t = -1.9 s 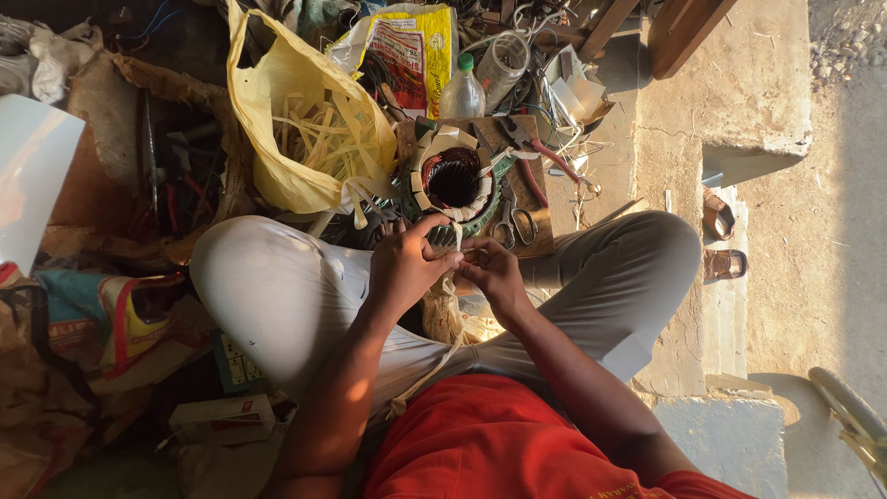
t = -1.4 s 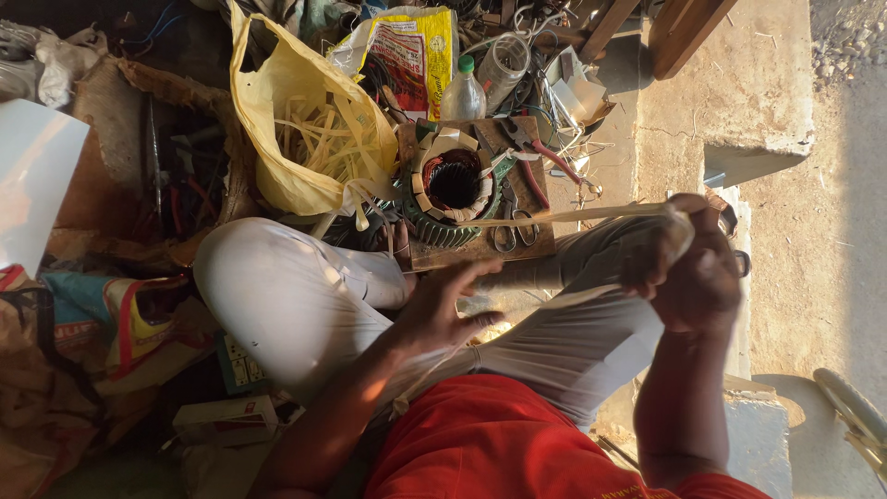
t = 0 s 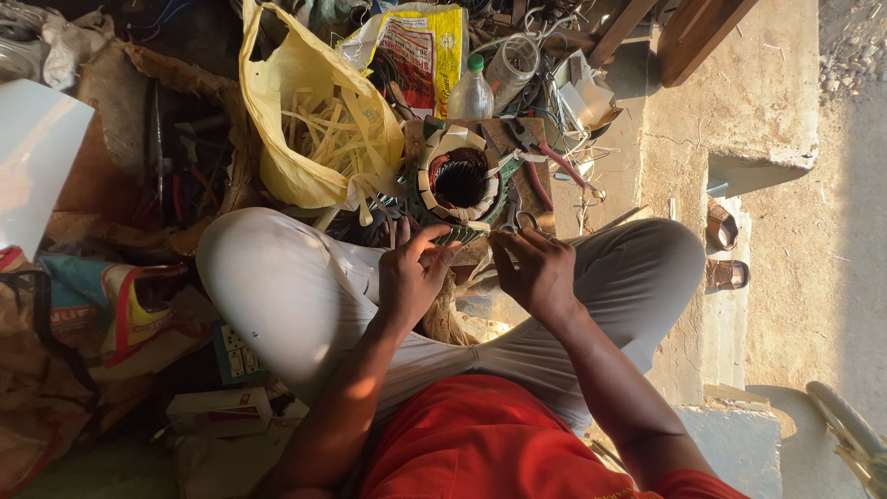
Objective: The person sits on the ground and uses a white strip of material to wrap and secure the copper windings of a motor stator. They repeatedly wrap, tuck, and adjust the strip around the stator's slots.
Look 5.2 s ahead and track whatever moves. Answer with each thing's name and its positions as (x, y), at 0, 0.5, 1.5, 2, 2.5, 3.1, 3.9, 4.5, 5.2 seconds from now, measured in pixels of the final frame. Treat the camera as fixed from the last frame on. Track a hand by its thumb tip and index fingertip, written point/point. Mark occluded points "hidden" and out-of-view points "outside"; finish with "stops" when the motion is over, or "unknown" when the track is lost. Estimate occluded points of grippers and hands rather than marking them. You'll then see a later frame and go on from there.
white binding strip: (478, 238) (482, 249) (473, 218) (465, 218) (468, 221) (425, 214) (299, 284) (403, 267) (385, 329)
left hand: (457, 247)/(446, 231) (453, 237)/(442, 217) (447, 247)/(444, 220) (456, 254)/(436, 212) (447, 237)/(431, 209) (354, 199)/(346, 203) (74, 317)/(72, 332) (377, 285)/(383, 286) (194, 386)/(188, 351)
right hand: (492, 243)/(491, 236) (494, 238)/(496, 231) (484, 223)/(482, 219) (477, 232)/(479, 236) (486, 227)/(482, 223) (488, 243)/(491, 230) (502, 280)/(504, 242) (503, 233)/(522, 200) (441, 273)/(444, 265)

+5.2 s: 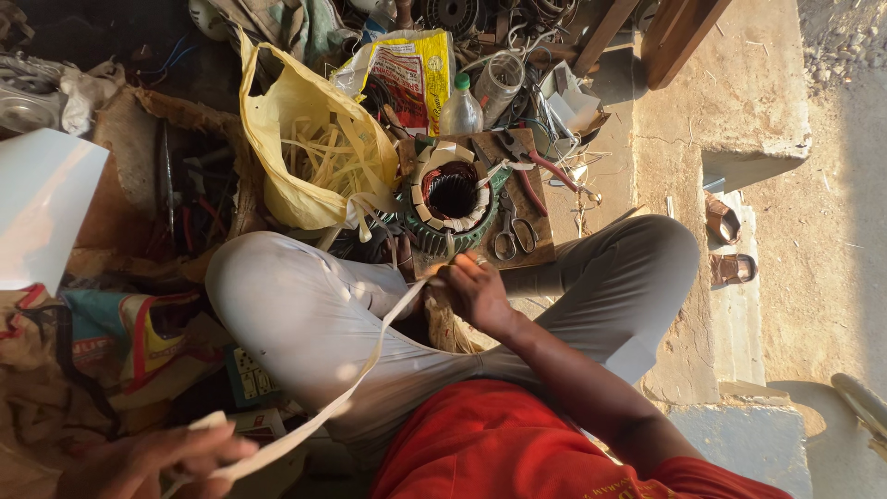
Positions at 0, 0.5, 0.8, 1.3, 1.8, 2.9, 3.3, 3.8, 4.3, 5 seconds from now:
white binding strip: (381, 333) (421, 285) (419, 265) (419, 251) (415, 280) (442, 294) (457, 285) (454, 279) (452, 280) (448, 289)
left hand: (200, 391)/(193, 359) (452, 242)/(448, 217) (450, 243)/(451, 221) (465, 210)/(450, 207) (445, 233)/(443, 242) (468, 250)/(467, 248) (461, 250)/(461, 246) (463, 251)/(461, 243) (457, 255)/(458, 245) (456, 264)/(459, 248)
right hand: (435, 278)/(437, 270) (466, 283)/(478, 281) (464, 242)/(477, 251) (463, 176)/(463, 186) (455, 232)/(456, 218) (576, 187)/(588, 153) (636, 272)/(642, 279) (631, 303)/(636, 312) (608, 264)/(611, 274) (814, 127)/(796, 122)

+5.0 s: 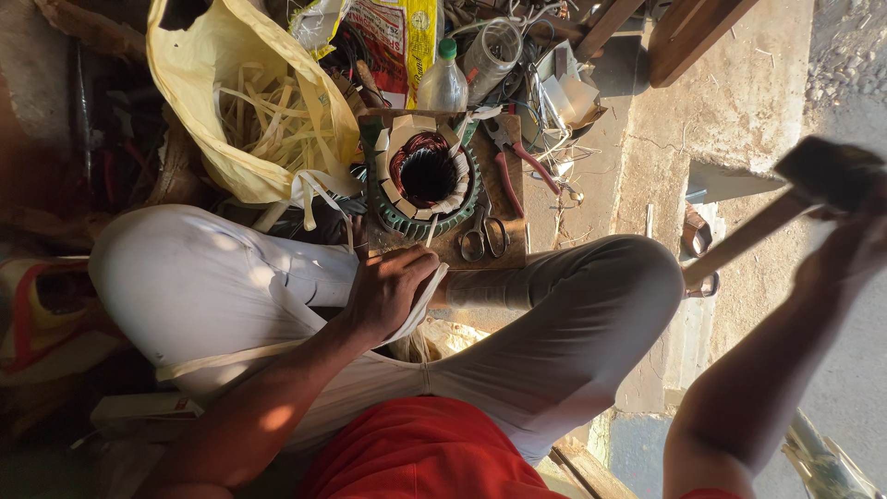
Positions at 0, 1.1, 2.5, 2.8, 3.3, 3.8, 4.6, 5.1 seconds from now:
white binding strip: (416, 308) (399, 302) (362, 304) (361, 307) (379, 311) (408, 322) (431, 342) (448, 338)
black mallet with wooden handle: (797, 201) (509, 230) (481, 229) (499, 239) (565, 180) (508, 214) (487, 230) (487, 230)
left hand: (428, 279)/(433, 262) (433, 256)/(439, 255) (412, 243)/(429, 264) (409, 244)/(424, 266) (425, 263)/(434, 277) (438, 289)/(449, 278) (455, 319)/(451, 320) (448, 322)/(452, 320)
right hand: (838, 177)/(817, 167) (506, 248)/(515, 238) (490, 244)/(500, 219) (507, 250)/(519, 232) (556, 205)/(578, 185) (507, 241)/(515, 218) (517, 407)/(525, 402) (546, 434)/(550, 429)

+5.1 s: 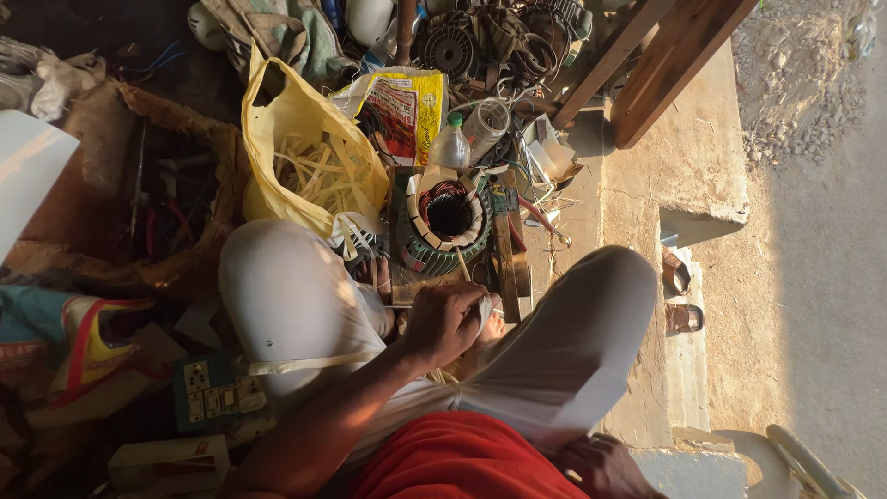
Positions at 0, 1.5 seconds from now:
white binding strip: (484, 313) (391, 318)
right hand: (566, 450)/(569, 443) (563, 433)/(572, 412)

